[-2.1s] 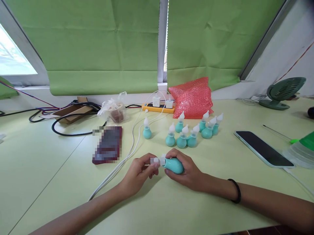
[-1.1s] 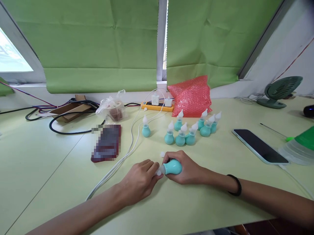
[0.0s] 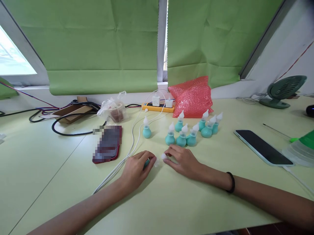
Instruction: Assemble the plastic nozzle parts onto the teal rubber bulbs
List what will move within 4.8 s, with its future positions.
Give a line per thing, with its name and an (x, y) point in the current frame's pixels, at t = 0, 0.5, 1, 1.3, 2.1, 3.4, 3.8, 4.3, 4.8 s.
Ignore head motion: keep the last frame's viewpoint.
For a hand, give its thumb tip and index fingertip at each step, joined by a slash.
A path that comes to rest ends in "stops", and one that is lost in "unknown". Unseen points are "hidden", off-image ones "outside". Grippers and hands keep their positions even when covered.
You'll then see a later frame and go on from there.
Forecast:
teal rubber bulb: (147, 163) (149, 172) (143, 160) (144, 163) (146, 168) (146, 167) (148, 168) (154, 127) (163, 125)
clear plastic nozzle tube: (156, 163) (159, 174) (157, 155) (158, 160) (159, 163) (158, 161) (159, 161) (164, 116) (163, 117)
white pointed nozzle tip: (164, 157) (164, 155) (167, 152) (165, 158) (166, 161) (165, 158) (165, 159) (169, 108) (164, 111)
left hand: (154, 159)/(154, 162) (154, 176)/(152, 172) (156, 160)/(155, 155) (156, 166)/(157, 160) (156, 168)/(158, 164) (156, 167)/(158, 158) (156, 167)/(158, 159) (144, 159)/(142, 142) (147, 165)/(153, 157)
right hand: (165, 159)/(165, 156) (165, 160)/(163, 156) (170, 156)/(168, 154) (171, 161)/(165, 157) (170, 166)/(164, 164) (167, 158)/(167, 166) (166, 159)/(164, 166) (163, 109)/(169, 118) (161, 112)/(166, 115)

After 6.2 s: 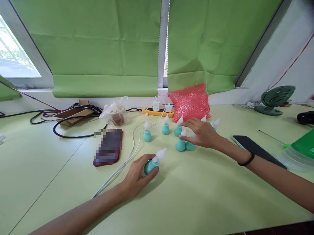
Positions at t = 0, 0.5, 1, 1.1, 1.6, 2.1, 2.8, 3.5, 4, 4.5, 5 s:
teal rubber bulb: (151, 167) (151, 167) (151, 168) (151, 168) (151, 168) (150, 172) (152, 173) (151, 167) (160, 190) (161, 184) (158, 177)
clear plastic nozzle tube: (156, 160) (157, 159) (157, 160) (157, 160) (158, 161) (158, 164) (162, 167) (161, 160) (171, 187) (167, 177) (166, 163)
white pointed nozzle tip: (161, 154) (162, 153) (163, 155) (163, 155) (163, 156) (165, 159) (168, 151) (165, 152) stops
teal bulb with white nozzle: (181, 143) (188, 134) (189, 127) (188, 127) stops
teal bulb with white nozzle: (190, 144) (198, 141) (196, 136) (196, 136) (195, 136) (194, 133) stops
left hand: (157, 166)/(157, 160) (157, 167)/(156, 160) (157, 168)/(157, 162) (157, 168)/(157, 162) (157, 168)/(157, 162) (156, 172)/(156, 173) (162, 170)/(163, 171) (160, 169)/(159, 162) (170, 194)/(164, 191) (170, 191)/(165, 188) (167, 187)/(167, 174)
right hand: (181, 136)/(182, 126) (186, 128)/(197, 131) (188, 119)/(194, 122) (188, 120)/(194, 121) (186, 119)/(192, 110) (184, 136)/(184, 130) (165, 144)/(173, 159) (165, 165)/(166, 158) (167, 189)/(175, 190) (164, 176)/(175, 181) (163, 156)/(172, 166)

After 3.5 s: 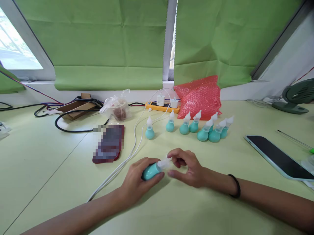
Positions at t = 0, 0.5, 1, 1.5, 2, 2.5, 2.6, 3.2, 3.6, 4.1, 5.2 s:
teal rubber bulb: (152, 172) (161, 203) (163, 197) (159, 187) (155, 176) (160, 177) (171, 170) (179, 146) stops
clear plastic nozzle tube: (163, 164) (175, 200) (171, 187) (169, 168) (155, 159) (151, 156) (149, 155) (155, 163) (158, 162) (157, 164) (157, 168)
left hand: (162, 175)/(161, 166) (174, 209)/(167, 202) (174, 207)/(168, 200) (170, 199)/(170, 182) (165, 181)/(166, 167) (153, 166)/(159, 157) (151, 162)/(156, 157) (156, 167)/(157, 158) (157, 165)/(161, 160) (158, 163)/(161, 172) (160, 165)/(157, 179)
right hand: (168, 172)/(170, 162) (170, 204)/(180, 203) (167, 187)/(181, 192) (166, 161)/(177, 171) (167, 178)/(166, 166) (168, 183)/(171, 181) (177, 173)/(180, 173) (176, 148)/(179, 143) (167, 169)/(160, 162) (162, 169)/(160, 161) (163, 172)/(161, 170)

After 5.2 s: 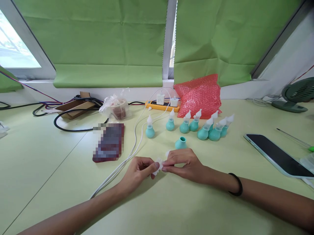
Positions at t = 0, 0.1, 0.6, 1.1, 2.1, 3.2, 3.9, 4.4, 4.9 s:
teal rubber bulb: (170, 125) (170, 125) (170, 125) (170, 125) (170, 125) (170, 125) (170, 125) (170, 125) (155, 182)
clear plastic nozzle tube: (171, 118) (171, 118) (171, 118) (171, 118) (171, 118) (171, 118) (171, 118) (171, 118) (170, 170)
white pointed nozzle tip: (172, 114) (172, 114) (172, 114) (172, 114) (172, 114) (172, 114) (172, 114) (172, 115) (179, 167)
clear plastic nozzle tube: (158, 166) (158, 166) (156, 166) (156, 166) (155, 167) (152, 156) (157, 159) stops
left hand: (160, 163)/(158, 178) (161, 164)/(158, 179) (158, 160)/(154, 176) (161, 162)/(157, 176) (159, 163)/(157, 175) (156, 159)/(155, 158) (153, 162)/(155, 150) (151, 163)/(152, 151) (159, 187)/(156, 158)
right hand: (164, 170)/(162, 168) (165, 169)/(162, 169) (165, 167)/(162, 167) (165, 167)/(162, 169) (167, 168)/(165, 170) (166, 167)/(165, 170) (177, 140)/(174, 138) (171, 119)/(166, 112) (174, 173)/(173, 162)

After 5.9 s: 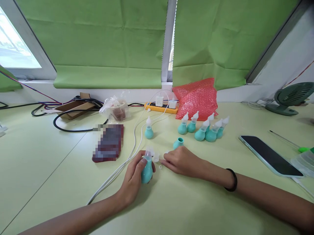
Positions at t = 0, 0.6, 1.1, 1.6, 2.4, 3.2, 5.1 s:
teal rubber bulb: (147, 172) (148, 183) (148, 185) (148, 183) (150, 185) (149, 188) (154, 187)
clear plastic nozzle tube: (149, 154) (155, 163) (155, 164) (154, 162) (154, 163) stops
left hand: (147, 157)/(153, 161) (152, 159)/(156, 172) (153, 160)/(155, 174) (152, 159)/(153, 172) (153, 160)/(154, 175) (155, 162)/(156, 176) (153, 169)/(155, 175)
right hand: (162, 160)/(171, 164) (162, 165)/(160, 162) (161, 169)/(159, 168) (162, 167)/(159, 168) (167, 169)/(160, 168) (163, 169)/(160, 170) (163, 169)/(162, 172)

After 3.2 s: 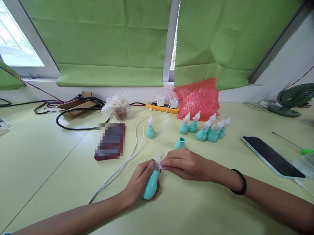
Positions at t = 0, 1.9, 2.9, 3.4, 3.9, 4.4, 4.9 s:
teal rubber bulb: (151, 186) (156, 185) (151, 174) (151, 175) (160, 188) (163, 199) (154, 171)
clear plastic nozzle tube: (158, 164) (156, 164) (155, 156) (158, 158) (170, 177) (172, 174) (170, 141)
left hand: (157, 160)/(158, 174) (155, 167)/(157, 174) (154, 157)/(156, 170) (158, 160)/(158, 171) (167, 188)/(170, 190) (170, 198)/(169, 202) (159, 168)/(161, 165)
right hand: (166, 168)/(162, 169) (165, 167)/(164, 170) (173, 155)/(171, 158) (166, 150)/(166, 156) (160, 178)/(175, 186) (165, 161)/(179, 175) (167, 141)/(172, 139)

